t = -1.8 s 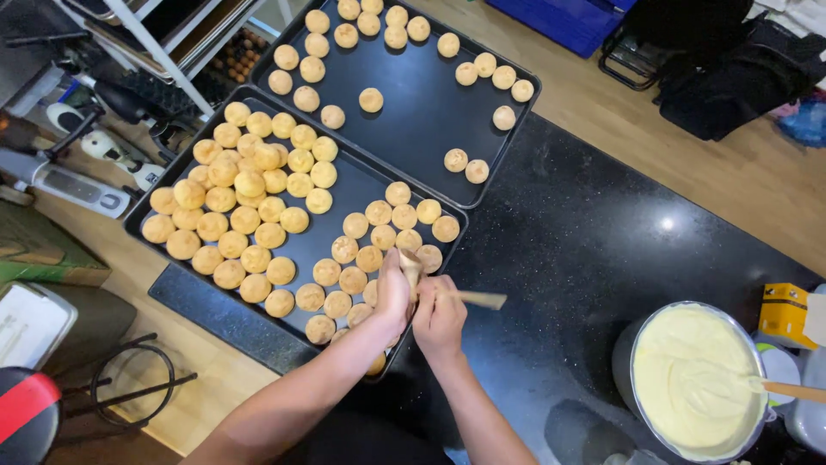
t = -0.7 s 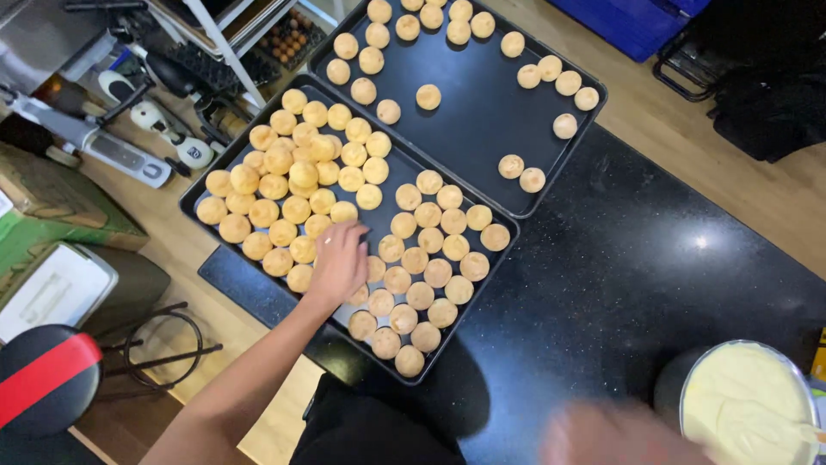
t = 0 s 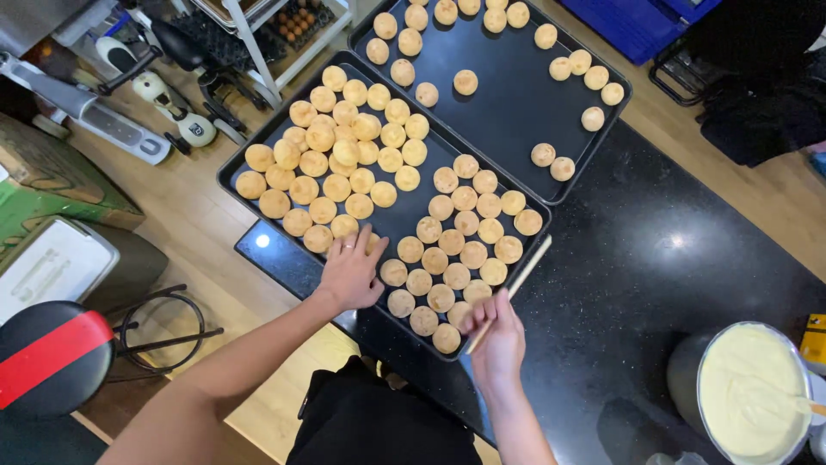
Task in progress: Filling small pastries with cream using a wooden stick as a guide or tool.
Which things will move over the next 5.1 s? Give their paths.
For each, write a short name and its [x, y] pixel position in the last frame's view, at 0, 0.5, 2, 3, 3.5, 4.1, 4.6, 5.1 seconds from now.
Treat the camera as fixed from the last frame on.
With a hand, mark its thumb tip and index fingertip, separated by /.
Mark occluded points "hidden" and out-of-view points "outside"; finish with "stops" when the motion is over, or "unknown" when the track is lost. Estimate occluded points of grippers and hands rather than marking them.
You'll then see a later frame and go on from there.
wooden stick: [510, 294] [525, 315] [473, 265] [452, 273] [459, 263] [493, 280] [483, 275] [487, 267]
left hand: [374, 278]/[381, 234] [367, 288]/[376, 244] [376, 266]/[384, 234] [377, 245]/[400, 266] [378, 250]/[394, 267] [379, 292]/[370, 274] [378, 279]/[375, 259] [375, 238]/[380, 223]
right hand: [511, 292]/[495, 316] [520, 311]/[502, 328] [448, 261]/[428, 271] [400, 270]/[396, 278] [408, 262]/[397, 275] [446, 268]/[434, 275] [444, 269]/[431, 277] [448, 259]/[434, 267]

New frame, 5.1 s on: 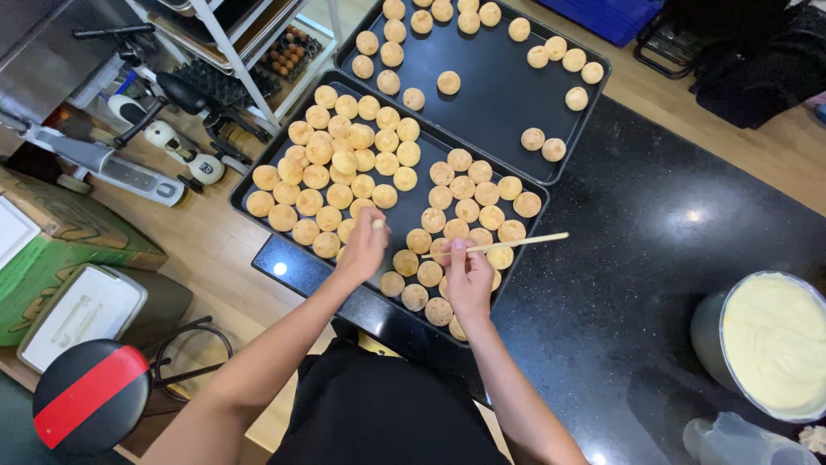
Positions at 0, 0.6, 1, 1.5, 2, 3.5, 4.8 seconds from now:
wooden stick: [496, 245] [467, 250] [463, 245] [497, 246] [501, 247] [444, 239] [502, 239]
round golden pastry: [377, 223] [392, 254] [398, 259] [379, 246] [370, 267] stops
round golden pastry: [346, 256] [346, 256] [346, 256] hidden hidden [386, 252] hidden
left hand: [386, 233]/[389, 218] [384, 227]/[406, 247] [388, 233]/[410, 249] [388, 248]/[380, 235] [355, 262]/[369, 247] [375, 225]/[398, 240] [401, 223]/[392, 224]
right hand: [458, 242]/[445, 252] [411, 247]/[403, 253] [415, 247]/[409, 258] [459, 241]/[446, 252] [458, 249]/[444, 261] [395, 245]/[394, 246] [464, 228]/[448, 238]

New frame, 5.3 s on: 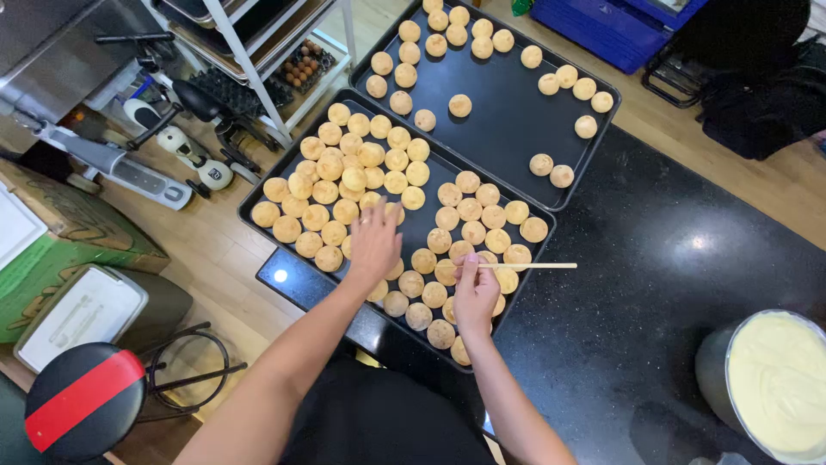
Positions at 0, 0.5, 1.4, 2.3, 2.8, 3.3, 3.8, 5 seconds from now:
wooden stick: [511, 266] [514, 265] [483, 245] [480, 217] [521, 293] [485, 263] [492, 281] [540, 278]
round golden pastry: hidden hidden [404, 285] [421, 310] [412, 281] [414, 286] [422, 287] [413, 249]
round golden pastry: [394, 213] [397, 222] [411, 250] [411, 254] [411, 255] [413, 261] [422, 259] [425, 232]
left hand: [398, 237]/[392, 205] [403, 233]/[396, 209] [397, 230]/[424, 236] [425, 266]/[438, 267] [394, 243]/[423, 245] [391, 246]/[419, 245] [404, 244]/[432, 245] [435, 219]/[429, 217]
right hand: [470, 257]/[455, 265] [475, 258]/[460, 266] [431, 237]/[424, 243] [440, 247]/[438, 266] [454, 270]/[445, 278] [435, 268]/[428, 278] [444, 272]/[434, 283] [497, 268]/[482, 280]

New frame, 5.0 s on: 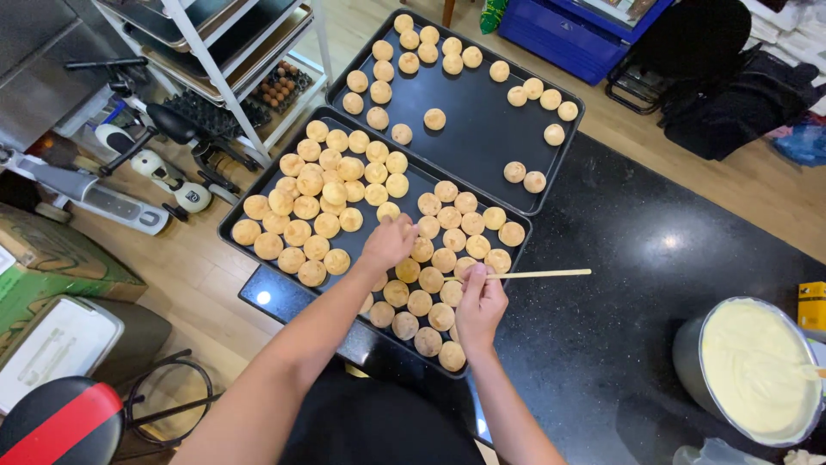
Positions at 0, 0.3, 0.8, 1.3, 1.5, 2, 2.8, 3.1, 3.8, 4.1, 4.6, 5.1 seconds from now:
wooden stick: [519, 275] [522, 275] [523, 268] [520, 266] [520, 262] [528, 220] [508, 225] [514, 255] [478, 245] [523, 281] [525, 275] [524, 271]
round golden pastry: [387, 212] [387, 212] hidden hidden hidden [399, 239] [426, 279] [429, 268] hidden hidden hidden [399, 219]
round golden pastry: [396, 185] [396, 185] [396, 185] [403, 193] [406, 197] [415, 207] [428, 247] [431, 237] [418, 213] [413, 204] [414, 183] [410, 195]
left hand: [417, 224]/[410, 223] [415, 237]/[410, 220] [411, 205]/[418, 185] [413, 207]/[409, 184] [413, 207]/[412, 185] [394, 193]/[422, 188] [417, 229]/[441, 232] [412, 223]/[436, 222] [413, 242]/[421, 251] [424, 196]/[411, 195] [424, 191]/[407, 168] [401, 173]/[408, 149]
right hand: [478, 267]/[464, 280] [478, 269]/[463, 282] [481, 264]/[467, 275] [483, 260]/[469, 270] [482, 256]/[468, 267] [476, 209]/[459, 221] [455, 233]/[446, 250] [465, 252]/[454, 263] [437, 264]/[430, 272] [477, 263]/[462, 271] [482, 260]/[469, 269] [486, 257]/[473, 266]

